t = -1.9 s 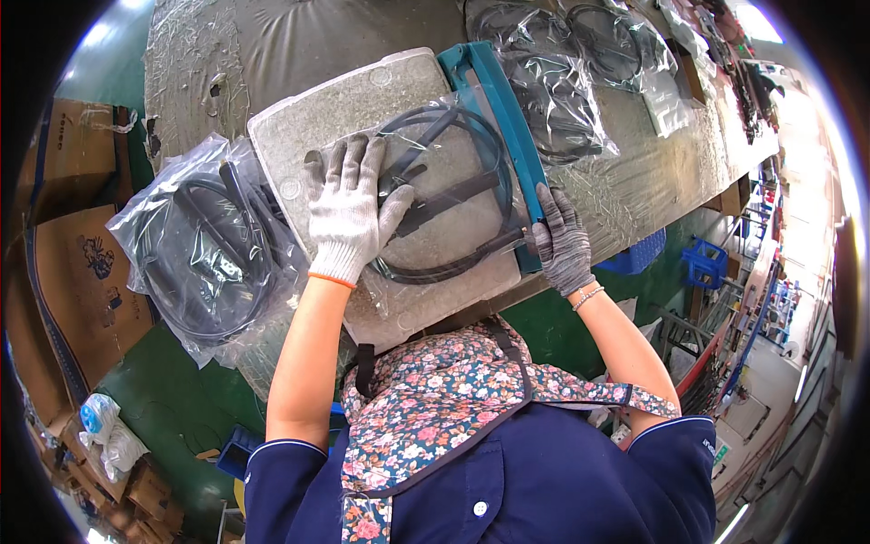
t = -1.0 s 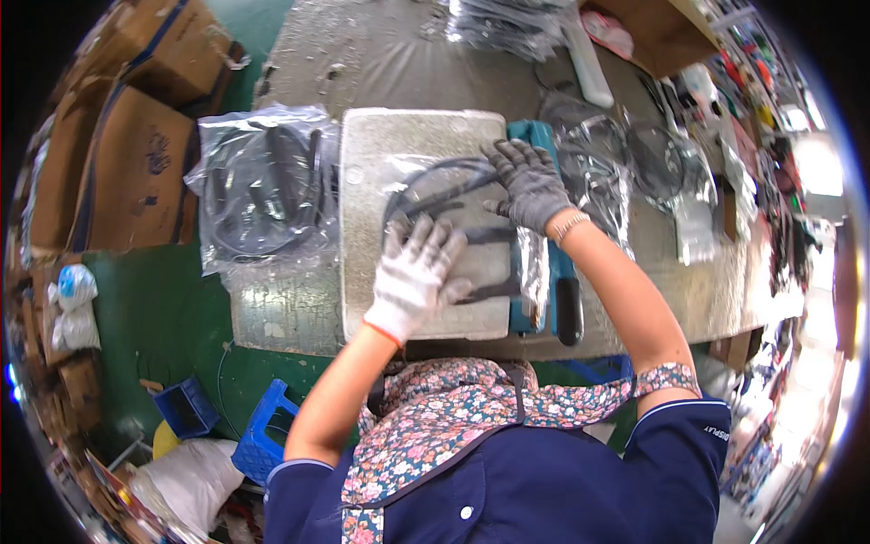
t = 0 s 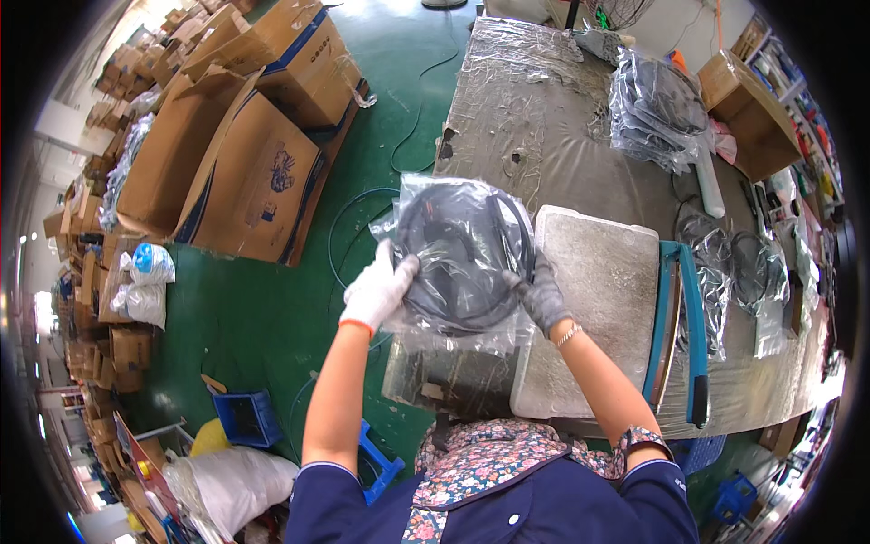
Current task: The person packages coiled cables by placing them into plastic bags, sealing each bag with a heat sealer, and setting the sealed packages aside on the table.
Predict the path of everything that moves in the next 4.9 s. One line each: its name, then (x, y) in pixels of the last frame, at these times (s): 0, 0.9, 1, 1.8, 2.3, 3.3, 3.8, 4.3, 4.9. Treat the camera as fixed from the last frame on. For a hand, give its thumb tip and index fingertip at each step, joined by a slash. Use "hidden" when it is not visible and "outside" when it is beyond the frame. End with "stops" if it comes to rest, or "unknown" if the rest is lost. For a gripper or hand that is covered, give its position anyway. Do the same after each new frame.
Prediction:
clear bag with coiled black cable: (707, 279) (707, 279) (707, 279) (707, 279) (707, 279) (712, 361) (641, 375) (639, 392) (601, 341)
left hand: (414, 260)/(382, 239) (442, 279)/(444, 238) (444, 276)/(443, 236) (623, 424)/(614, 430) (673, 427)/(664, 428) (666, 327)/(664, 291) (595, 331)/(601, 320) (630, 294)/(630, 280) (661, 284)/(650, 281)
right hand: (505, 273)/(528, 243) (450, 276)/(457, 236) (452, 273)/(461, 232) (623, 436)/(614, 422) (686, 397)/(676, 384) (809, 400)/(811, 361) (689, 419)/(703, 420) (632, 466)/(650, 460) (695, 397)/(695, 384)

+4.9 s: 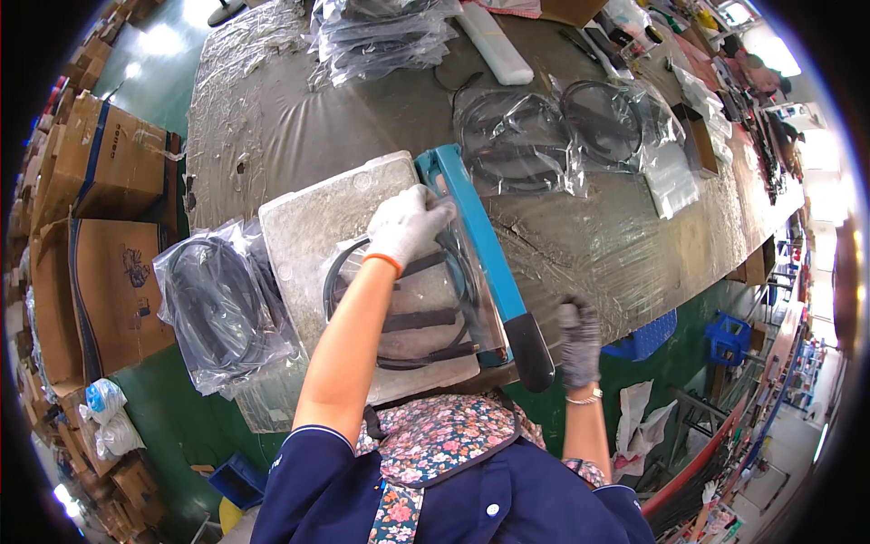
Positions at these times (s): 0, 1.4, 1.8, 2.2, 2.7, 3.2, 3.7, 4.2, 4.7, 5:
teal heat sealer: (483, 258) (466, 248) (471, 247) (462, 245) (484, 255) stops
clear bag with coiled black cable: (405, 299) hidden (408, 283) (404, 284) (407, 282) (218, 279) (247, 303) (244, 303) (226, 296) (216, 304)
right hand: (564, 316)/(563, 296) (489, 317)/(491, 283) (488, 313)/(492, 279) (483, 313)/(490, 278) (550, 359)/(560, 327) (246, 301)/(250, 239) (218, 308)/(203, 273) (213, 310)/(200, 282) (383, 416)/(386, 412) (621, 305)/(620, 302)

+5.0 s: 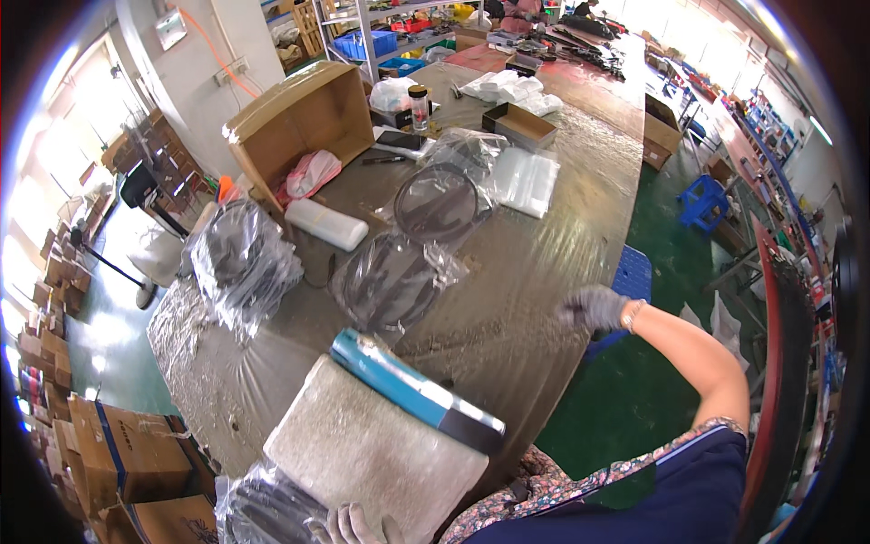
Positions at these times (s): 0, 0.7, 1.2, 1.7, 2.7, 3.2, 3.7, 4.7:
clear bag with coiled black cable: (438, 204) (446, 195) (375, 282) (361, 535) (396, 453) (400, 449) (401, 448) (383, 454)
left hand: (384, 518)/(352, 508) (420, 492)/(387, 485) (376, 481)/(331, 474) (327, 540)/(314, 523) (382, 369)/(372, 370) (379, 360)/(362, 359) (375, 370)/(369, 377) (340, 501)/(334, 478)
right hand: (558, 318)/(560, 314) (480, 202)/(482, 204) (393, 183)/(378, 178) (447, 477)/(453, 465) (634, 460)/(589, 421) (785, 323)/(787, 305) (522, 395)/(493, 321) (457, 426)/(440, 394)

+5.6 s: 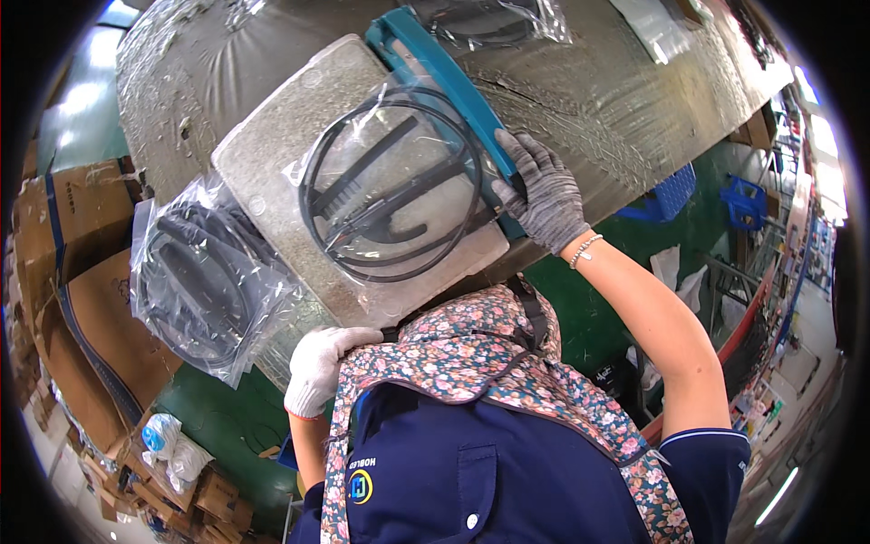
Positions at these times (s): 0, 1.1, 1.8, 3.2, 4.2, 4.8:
teal heat sealer: (451, 112) (456, 110) (476, 108) stops
clear bag with coiled black cable: (391, 186) (395, 188) (397, 186) (192, 291) (200, 286) (200, 286)
clear bag with coiled black cable: (489, 18) (489, 18) (489, 18) (489, 18) (489, 18) (461, 12)
left hand: (369, 360)/(376, 341) (367, 173)/(331, 130) (369, 147)/(332, 131) (217, 303)/(176, 279) (201, 327)/(175, 315) (300, 385)/(291, 385)
right hand: (498, 185)/(502, 135) (498, 189)/(501, 138) (474, 250)/(457, 238) (218, 278)/(189, 257) (577, 188)/(571, 191) (532, 48)/(534, 43)

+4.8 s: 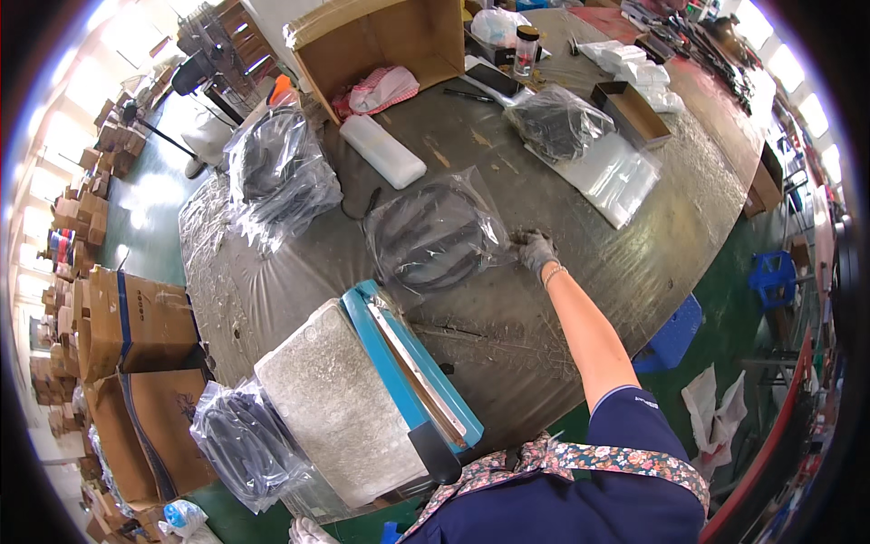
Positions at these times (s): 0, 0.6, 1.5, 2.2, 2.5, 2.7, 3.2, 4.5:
teal heat sealer: (405, 374) (405, 374) (405, 374) (405, 374) (405, 374) (405, 374) (406, 352) (407, 355)
clear bag with coiled black cable: (435, 237) (379, 261) (271, 539) (306, 540) (332, 447) (349, 428) (348, 419) (333, 428)
left hand: (308, 518)/(303, 516) (293, 504)/(300, 490) (316, 473)/(320, 450) (236, 507)/(247, 505) (378, 348)/(380, 343) (391, 325)/(385, 318) (386, 327)/(383, 327) (369, 438)/(347, 415)
right hand: (509, 249)/(513, 240) (400, 172)/(415, 163) (422, 528)/(431, 518) outside (456, 452)/(464, 448) (493, 420)/(494, 418) (435, 436)/(428, 394) (448, 416)/(442, 378)

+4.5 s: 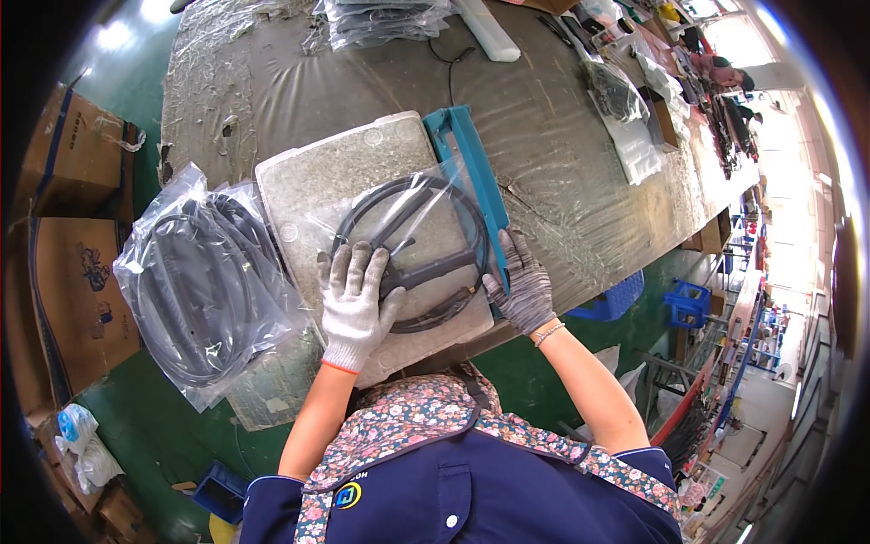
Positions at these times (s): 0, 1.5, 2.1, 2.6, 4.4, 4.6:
teal heat sealer: (478, 197) (496, 205) stops
clear bag with coiled black cable: (408, 252) (293, 311) (197, 302) (199, 289) (266, 266) (232, 170)
stack of bagged cables: (211, 290) (211, 290) (211, 290) (211, 290) (257, 263) (225, 171)
left hand: (395, 292)/(381, 253) (228, 376)/(220, 357) (184, 310)/(169, 276) (188, 308)/(180, 279) (186, 214)/(206, 228) (177, 129)/(194, 108)
right hand: (488, 279)/(505, 232) (362, 311)/(354, 252) (197, 292)/(188, 251) (195, 299)/(190, 258) (322, 339)/(312, 319) (270, 253)/(263, 236)

